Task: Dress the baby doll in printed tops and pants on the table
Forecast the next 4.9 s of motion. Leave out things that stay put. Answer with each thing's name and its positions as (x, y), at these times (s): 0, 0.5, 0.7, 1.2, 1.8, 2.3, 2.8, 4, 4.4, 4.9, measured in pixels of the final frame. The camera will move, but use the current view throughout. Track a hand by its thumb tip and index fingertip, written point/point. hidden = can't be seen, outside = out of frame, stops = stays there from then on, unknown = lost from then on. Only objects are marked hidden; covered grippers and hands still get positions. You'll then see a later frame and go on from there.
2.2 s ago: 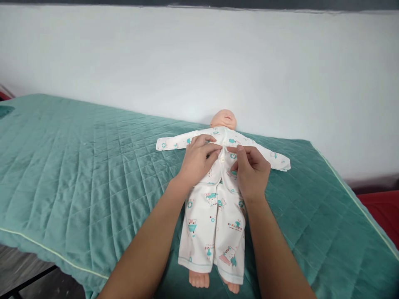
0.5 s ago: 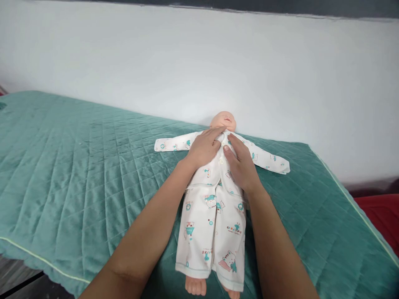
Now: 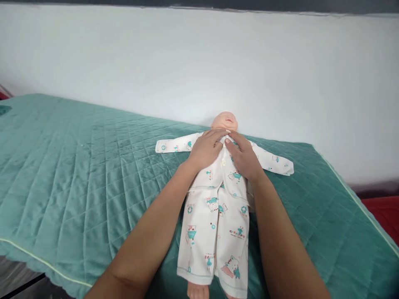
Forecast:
left hand: (217, 142)/(230, 133) (218, 141)/(228, 136) (218, 141)/(228, 136) (208, 136)/(213, 134) (164, 152)/(160, 140) (156, 147)/(158, 142) (154, 157)/(155, 147) (178, 286)/(183, 279) outside/(205, 279) (213, 278)/(219, 275)
right hand: (225, 139)/(222, 132) (227, 140)/(225, 132) (228, 140)/(225, 133) (242, 142)/(236, 138) (278, 173)/(287, 164) (278, 175)/(285, 166) (271, 192)/(285, 178) (222, 295)/outside (234, 298)/(245, 270) (245, 297)/(243, 297)

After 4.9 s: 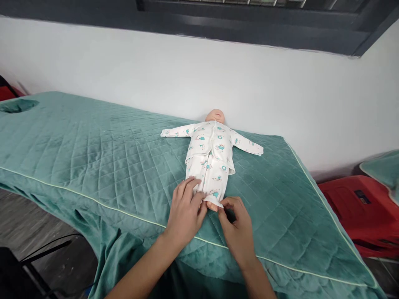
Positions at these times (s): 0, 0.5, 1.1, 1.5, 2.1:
white printed baby pants: (208, 176) (207, 176) (206, 178) (206, 180) (207, 184)
left hand: (202, 200)/(206, 197) (208, 209)/(218, 198) (211, 208)/(214, 203) (211, 209)/(213, 202) (190, 210)/(194, 202)

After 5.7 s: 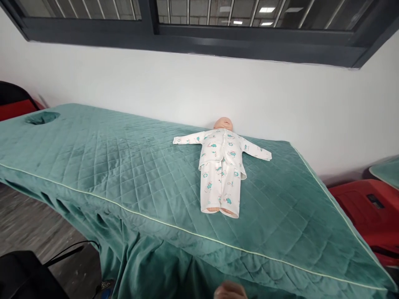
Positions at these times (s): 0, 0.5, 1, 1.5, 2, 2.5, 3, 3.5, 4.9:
bundled white garment with green prints: hidden hidden (38, 185) (215, 214) (328, 167) (286, 189) (299, 196) stops

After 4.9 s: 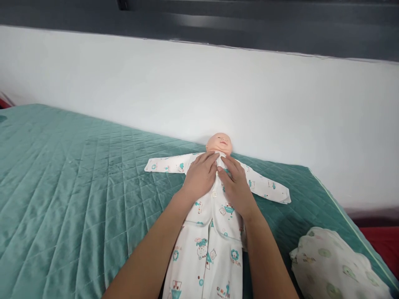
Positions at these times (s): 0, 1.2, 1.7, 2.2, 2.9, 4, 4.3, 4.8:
left hand: (214, 162)/(220, 154) (215, 161)/(221, 155) (214, 161)/(221, 154) (214, 162)/(222, 157) (212, 164)/(223, 163) (215, 174)/(220, 171) (216, 176)/(221, 173) (213, 181)/(220, 181)
right hand: (219, 167)/(218, 157) (219, 168)/(217, 157) (219, 168)/(218, 158) (220, 167)/(223, 153) (226, 167)/(226, 157) (220, 189)/(217, 175) (222, 189)/(218, 178) (232, 187)/(228, 188)

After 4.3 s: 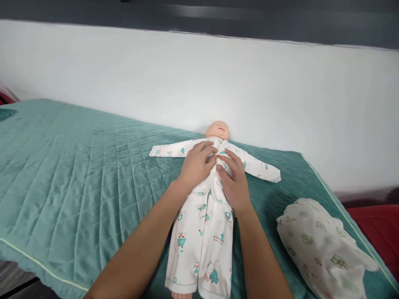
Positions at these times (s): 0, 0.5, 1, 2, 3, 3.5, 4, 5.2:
left hand: (213, 156)/(219, 154) (211, 159)/(217, 159) (212, 169)/(217, 170) (212, 171)/(211, 175) (212, 167)/(212, 172) (209, 167)/(211, 172) (207, 167)/(209, 172) (213, 172)/(214, 169)
right hand: (219, 165)/(216, 157) (227, 163)/(224, 165) (218, 171)/(217, 170) (214, 171)/(215, 173) (215, 171)/(216, 173) (215, 172)/(215, 173) (215, 173)/(211, 172) (216, 171)/(214, 172)

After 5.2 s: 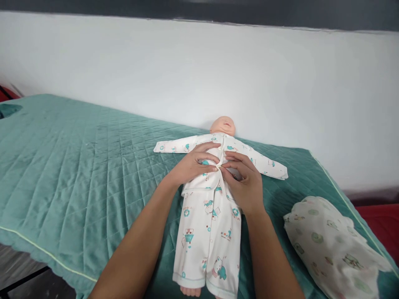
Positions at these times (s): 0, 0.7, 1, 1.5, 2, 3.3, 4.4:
white printed baby top: (220, 163) (221, 162) (220, 162) (221, 153) (221, 153) (219, 160) (218, 158)
left hand: (220, 169)/(221, 166) (221, 169)/(222, 167) (221, 168)/(218, 167) (206, 147)/(200, 149) (202, 147)/(196, 143) (169, 149)/(170, 145) (192, 144)/(191, 140)
right hand: (223, 167)/(221, 168) (223, 168)/(219, 169) (219, 170)/(220, 169) (244, 159)/(246, 162) (237, 159)/(243, 160) (279, 173)/(279, 171) (245, 157)/(246, 149)

